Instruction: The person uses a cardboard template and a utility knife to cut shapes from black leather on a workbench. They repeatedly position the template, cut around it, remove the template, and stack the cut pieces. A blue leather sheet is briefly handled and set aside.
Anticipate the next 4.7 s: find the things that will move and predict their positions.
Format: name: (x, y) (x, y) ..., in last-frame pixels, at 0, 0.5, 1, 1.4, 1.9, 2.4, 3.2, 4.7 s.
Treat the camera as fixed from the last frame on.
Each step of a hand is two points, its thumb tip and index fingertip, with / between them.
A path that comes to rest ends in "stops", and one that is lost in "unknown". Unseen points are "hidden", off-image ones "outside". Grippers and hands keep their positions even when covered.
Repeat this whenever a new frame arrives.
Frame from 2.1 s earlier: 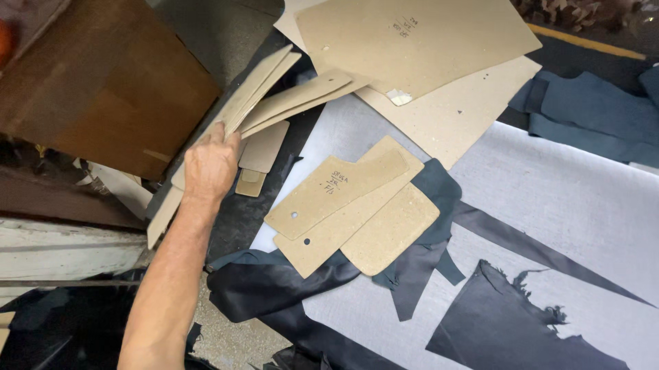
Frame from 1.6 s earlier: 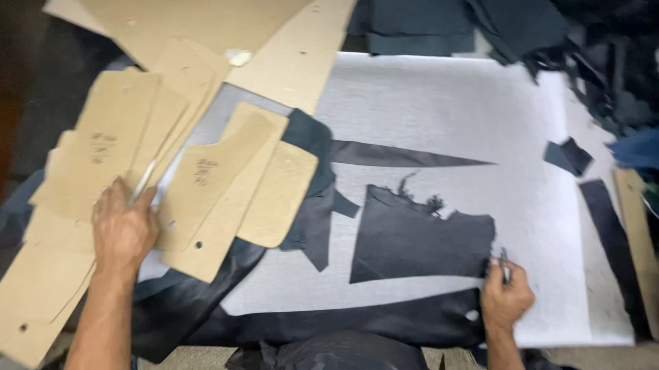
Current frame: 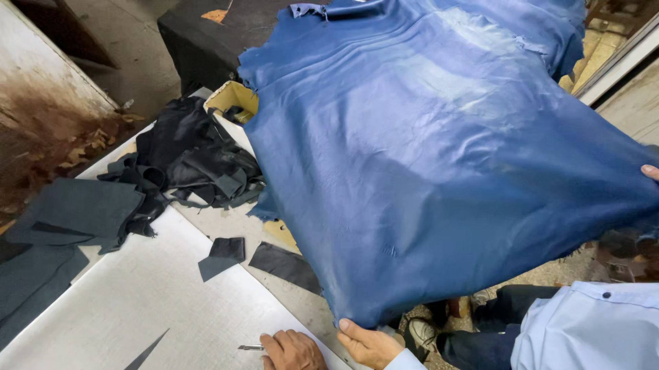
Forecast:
metal utility knife: (253, 348) (330, 344) (417, 338) (491, 333) (526, 349) (467, 369) outside (459, 254)
blue leather hide: (432, 164) (432, 164) (444, 171) (396, 169) (322, 225) (306, 240) (301, 241) (312, 256)
left hand: (292, 335)/(294, 343) (268, 268)/(259, 251) (317, 203)/(323, 201) (232, 208)/(243, 204) (63, 304)/(84, 299) outside outside outside/(152, 351)
right hand: (521, 185)/(521, 191) (616, 138)/(606, 147) (635, 151)/(631, 157) (538, 236)/(531, 222) (491, 324)/(509, 313) outside outside (437, 251)/(448, 243)

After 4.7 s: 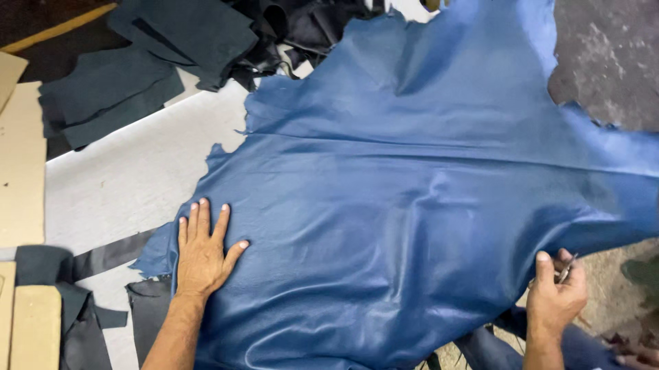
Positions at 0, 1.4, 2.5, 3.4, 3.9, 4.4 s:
metal utility knife: (565, 269) outside outside (308, 324) (315, 293) (322, 263)
blue leather hide: (412, 195) (363, 223) stops
left hand: (248, 240)/(223, 203) outside outside/(171, 358) outside/(149, 369) (158, 369)/(152, 368) outside
right hand: (541, 253)/(557, 251) outside outside (302, 325)/(301, 316) unknown

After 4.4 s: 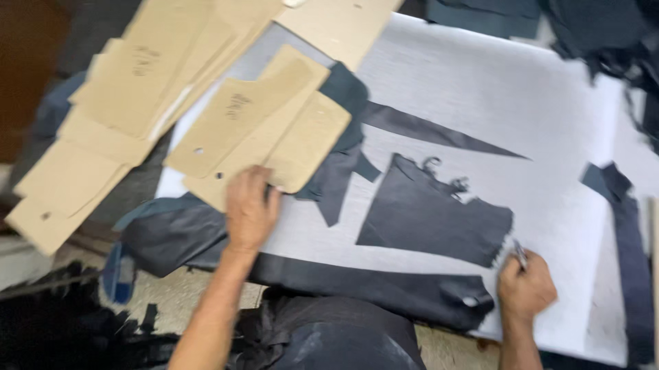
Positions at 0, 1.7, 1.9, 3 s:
curved notched cardboard template: (239, 111) (239, 104) (237, 108) (410, 221)
left hand: (279, 191)/(270, 173) (240, 142)/(213, 112) (238, 142)/(214, 111) (371, 229)/(393, 214)

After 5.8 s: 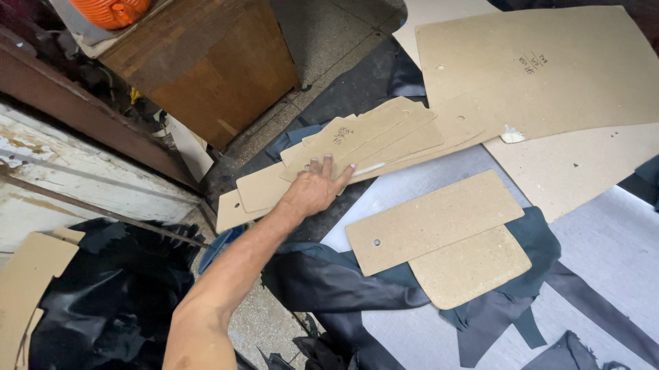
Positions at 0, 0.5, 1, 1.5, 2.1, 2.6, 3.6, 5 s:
fanned stack of cardboard templates: (345, 152) (367, 86) (342, 131) (361, 118) stops
curved notched cardboard template: (345, 136) (351, 124) (356, 113) (354, 105) stops
bunch of small cardboard templates: hidden (353, 146) (357, 151) (360, 155) (362, 211) hidden hidden (385, 156)
ragged black leather piece: (571, 356) (571, 356) (571, 356) (571, 356) (571, 356) (571, 356) outside hidden
large crumpled black leather remnant: (360, 288) (360, 288) (360, 288) (360, 288) (360, 288) (360, 288) (360, 288) (471, 236)
left hand: (328, 182)/(352, 160) (309, 117)/(325, 90) (358, 183)/(352, 159) (322, 168)/(328, 157) (345, 213)/(340, 202) unknown

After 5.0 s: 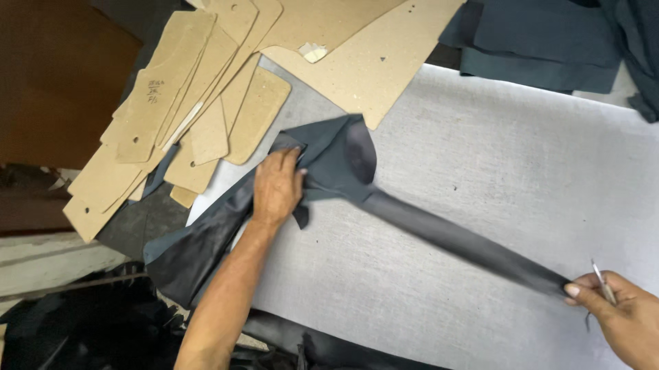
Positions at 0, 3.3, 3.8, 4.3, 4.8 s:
metal utility knife: (603, 285) hidden (507, 369) (497, 367) outside
large crumpled black leather remnant: (319, 170) (330, 235) stops
narrow yellowish cardboard template: hidden (217, 171) (224, 181) (232, 192) (409, 284)
left hand: (306, 173)/(302, 149) (197, 169)/(178, 166) unknown

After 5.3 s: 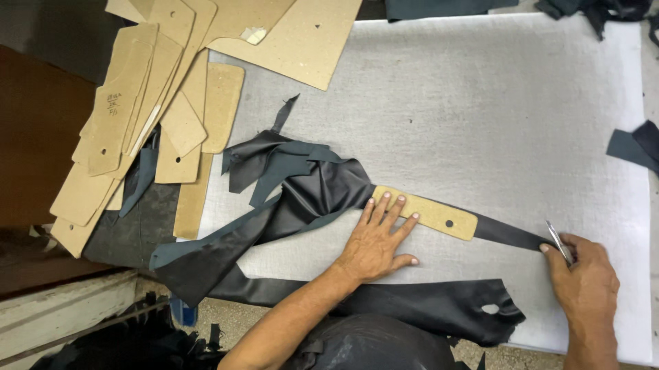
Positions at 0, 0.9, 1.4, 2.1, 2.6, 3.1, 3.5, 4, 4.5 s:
metal utility knife: (559, 244) (485, 224) (470, 271) (376, 253) (434, 211) (573, 236) (552, 275) (560, 264) (358, 202)
large crumpled black leather remnant: (309, 190) (307, 186) (307, 186) (307, 186) (307, 186) (307, 186) (307, 186) (307, 186) (289, 202)
narrow yellowish cardboard template: (424, 213) (423, 212) (447, 222) (450, 225) (381, 119) stops
small cut black leather piece: hidden hidden hidden hidden (394, 206) (409, 222) outside hidden hidden
tapered black leather offcut: hidden hidden (533, 238) (533, 238) (533, 238) (511, 236) (502, 238) (439, 265) hidden
left hand: (415, 265)/(412, 217) (449, 268)/(462, 229) (444, 222)/(439, 221) (426, 217)/(441, 220) (387, 162)/(396, 144) (407, 224)/(405, 217) (574, 184)/(573, 166) (408, 284)/(402, 277) (249, 257)/(225, 234)
right hand: (544, 248)/(563, 244) (486, 240)/(493, 222) (462, 284)/(476, 268) (374, 264)/(380, 248) (444, 219)/(448, 219) (560, 234)/(570, 226) (554, 267)/(563, 267) (542, 245)/(549, 240) (360, 204)/(357, 190)

